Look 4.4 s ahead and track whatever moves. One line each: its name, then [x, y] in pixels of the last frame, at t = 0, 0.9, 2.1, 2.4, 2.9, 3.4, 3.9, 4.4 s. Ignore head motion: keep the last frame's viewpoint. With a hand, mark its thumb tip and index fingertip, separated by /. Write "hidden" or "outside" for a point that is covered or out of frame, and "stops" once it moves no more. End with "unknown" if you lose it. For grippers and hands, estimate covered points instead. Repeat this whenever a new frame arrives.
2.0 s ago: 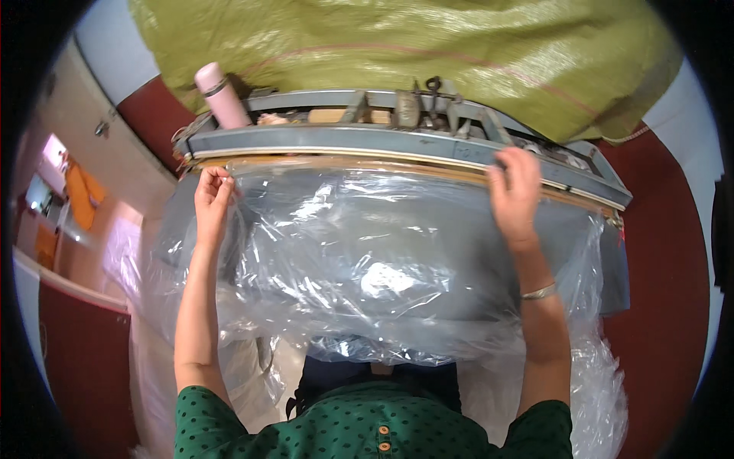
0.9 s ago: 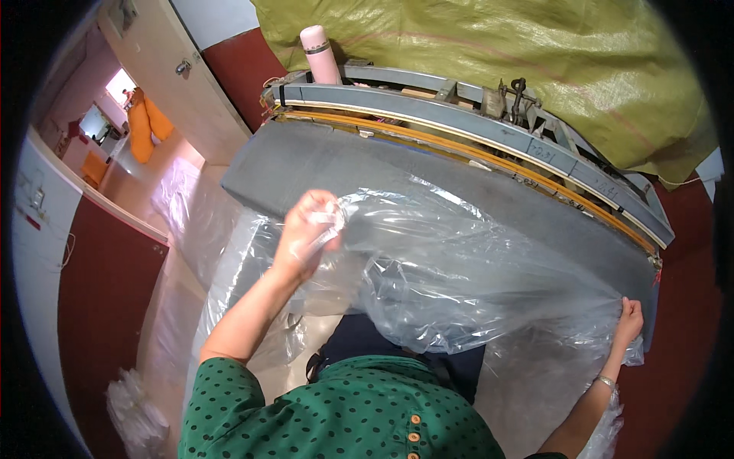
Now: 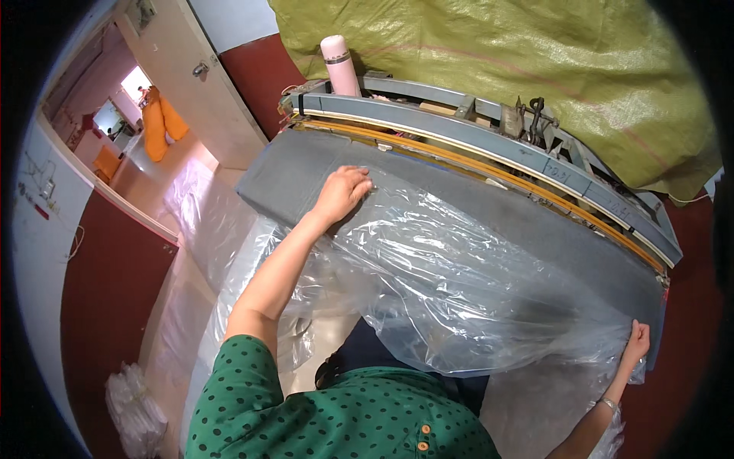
clear plastic sheet: [459, 287] [486, 248] [453, 268] [433, 284] [435, 289] [348, 245] [405, 236] [409, 251]
left hand: [368, 189]/[366, 169] [342, 129]/[342, 134] [371, 188]/[369, 187] [430, 244]/[426, 236] [403, 265]/[406, 256] [171, 152]/[166, 146] [296, 159]/[284, 144] [236, 159]/[242, 152]
right hand: [637, 322]/[636, 331] [638, 245]/[637, 251] [579, 397]/[579, 398] [533, 289]/[540, 279] [514, 168]/[504, 173] [656, 286]/[653, 286] [657, 306]/[658, 314] [659, 262]/[665, 253]

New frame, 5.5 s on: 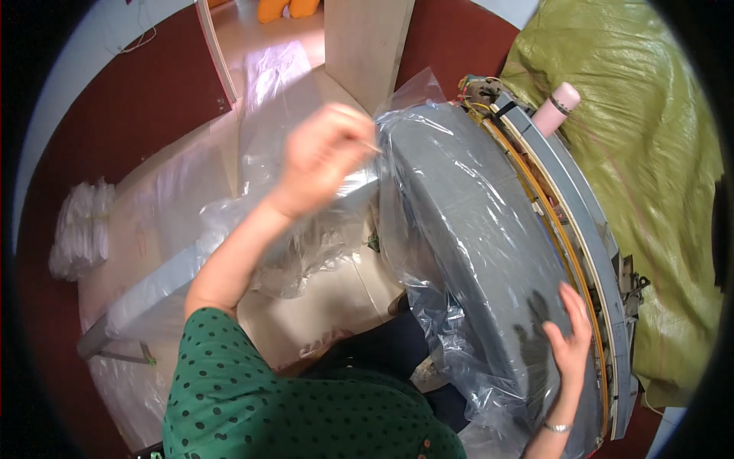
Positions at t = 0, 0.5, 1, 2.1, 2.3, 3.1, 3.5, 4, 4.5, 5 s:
clear plastic sheet: [304, 224] [412, 276] [456, 183] [523, 377] [523, 369] [506, 386] [510, 385] [491, 308] [467, 311] [469, 321]
left hand: [357, 149]/[357, 143] [402, 198]/[402, 170] [191, 273]/[193, 251] [592, 337]/[588, 333] [591, 332]/[587, 328] [526, 326]/[522, 320] [506, 300]/[502, 294] [432, 71]/[442, 59] [395, 154]/[389, 140] [501, 237]/[501, 228]
right hand: [543, 326]/[560, 291] [537, 368]/[539, 356] [583, 343]/[583, 329] [589, 445]/[590, 422] [584, 434]/[581, 410] [578, 441]/[576, 445] [577, 447]/[575, 454] [579, 449]/[576, 453] [579, 451]/[576, 453] outside

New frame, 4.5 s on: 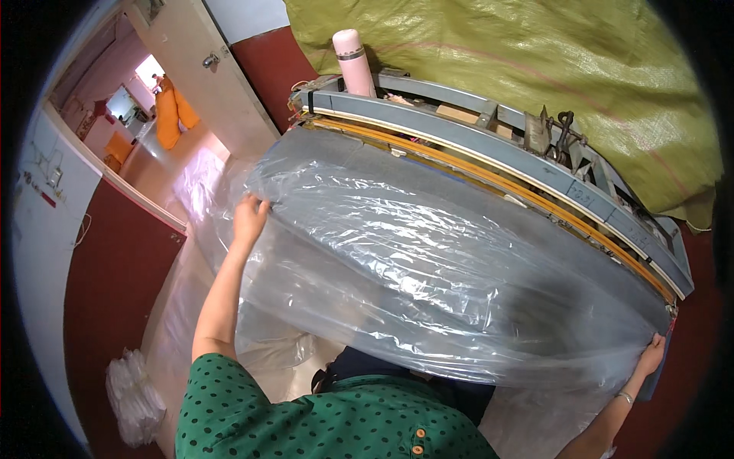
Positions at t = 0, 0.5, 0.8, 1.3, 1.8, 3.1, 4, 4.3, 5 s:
clear plastic sheet: [424, 281] [437, 289] [446, 294] [492, 282] [490, 271] [428, 278] [438, 290] [434, 296] [464, 274]
left hand: [268, 202]/[261, 194] [377, 204]/[375, 197] [377, 202]/[375, 182] [336, 132]/[340, 137] [346, 129]/[343, 134] [321, 206]/[308, 182] [337, 218]/[331, 196] [333, 188]/[324, 186] [326, 133]/[326, 137]
right hand: [658, 334]/[657, 337] [668, 346]/[665, 343] [679, 374]/[679, 367] [672, 307]/[672, 304] [658, 282]/[657, 286] [627, 291]/[626, 292] [647, 336]/[645, 339] [648, 336]/[646, 339] [654, 300]/[654, 297]

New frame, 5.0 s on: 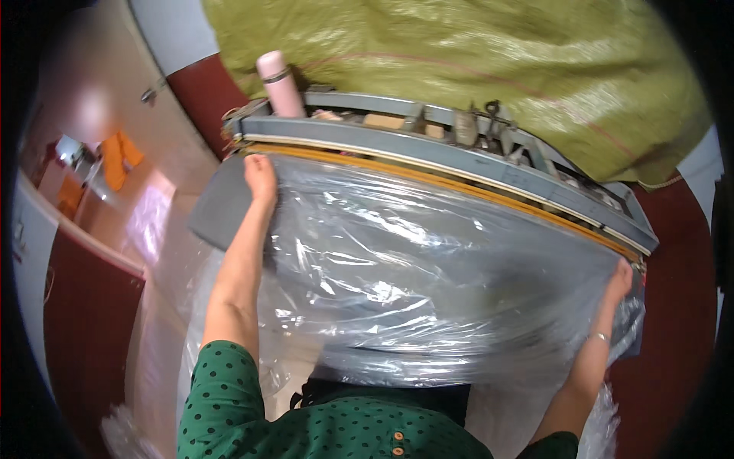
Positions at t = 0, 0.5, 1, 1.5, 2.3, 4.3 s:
clear plastic sheet: [419, 275] [434, 275] [442, 287] [440, 302] [411, 315] [405, 287]
left hand: [267, 156]/[267, 160] [268, 147]/[266, 151] [269, 154]/[268, 156] [361, 365]/[364, 347] [309, 259]/[312, 208] [259, 182]/[249, 168]
right hand: [622, 265]/[622, 263] [618, 249]/[619, 256] [632, 264]/[640, 264] [635, 311]/[631, 314] [541, 237]/[536, 246] [640, 324]/[640, 329]

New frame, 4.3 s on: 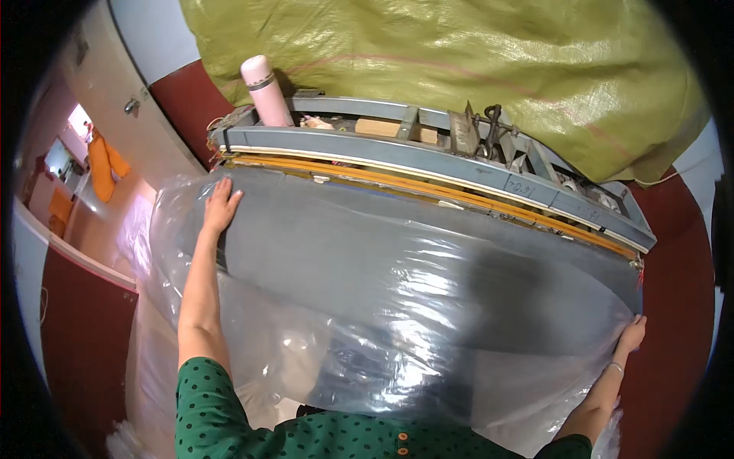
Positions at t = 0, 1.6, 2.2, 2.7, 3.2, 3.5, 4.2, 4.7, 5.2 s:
clear plastic sheet: [401, 298] [489, 334] [527, 377] [495, 364] [415, 359] [381, 353] [379, 316] [385, 315] [399, 321]
left hand: [243, 196]/[232, 181] [509, 402]/[522, 386] outside [461, 430]/[472, 424] [221, 347]/[218, 330] [91, 218]/[89, 218] [235, 251]/[227, 227] [292, 225]/[285, 198] [296, 199]/[286, 176]
right hand: [637, 315]/[637, 320] [633, 304]/[632, 308] [636, 302]/[633, 308] [637, 309]/[635, 314] [637, 309]/[638, 312] [638, 305]/[638, 309] [638, 309]/[637, 313] [643, 314]/[642, 313] [662, 361]/[660, 354]

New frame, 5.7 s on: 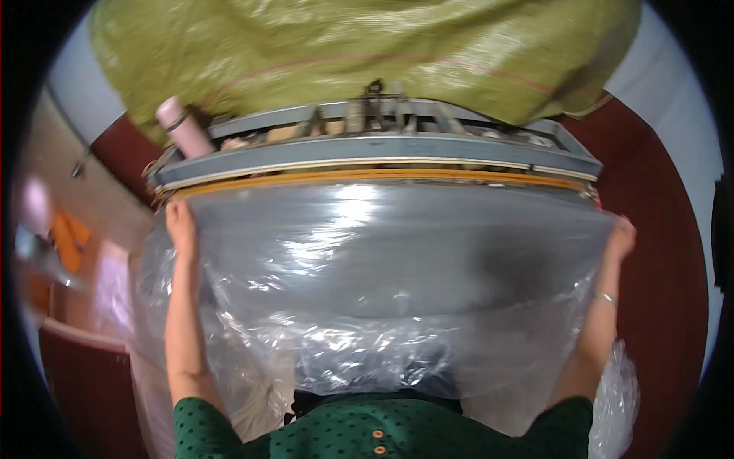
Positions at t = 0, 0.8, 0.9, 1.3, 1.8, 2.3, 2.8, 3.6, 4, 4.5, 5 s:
clear plastic sheet: [390, 281] [398, 263] [399, 264] [393, 265] [296, 300] [269, 337] [333, 342] [431, 297] [407, 310] [367, 327] [356, 304]
left hand: [180, 201]/[186, 207] [177, 195]/[178, 201] [176, 196]/[178, 199] [178, 203]/[176, 222] [179, 243]/[180, 246] [166, 309]/[162, 306] [165, 322]/[167, 312] [173, 217]/[166, 213] [433, 388]/[441, 347] [183, 299]/[186, 290] [268, 293]/[262, 258]
right hand: [621, 220]/[622, 218] [585, 188]/[586, 192] [593, 188]/[592, 191] [586, 187]/[584, 194] [603, 202]/[610, 190] [257, 235]/[263, 236] [634, 275]/[634, 276] [622, 257]/[621, 261] [620, 256]/[619, 258] stops

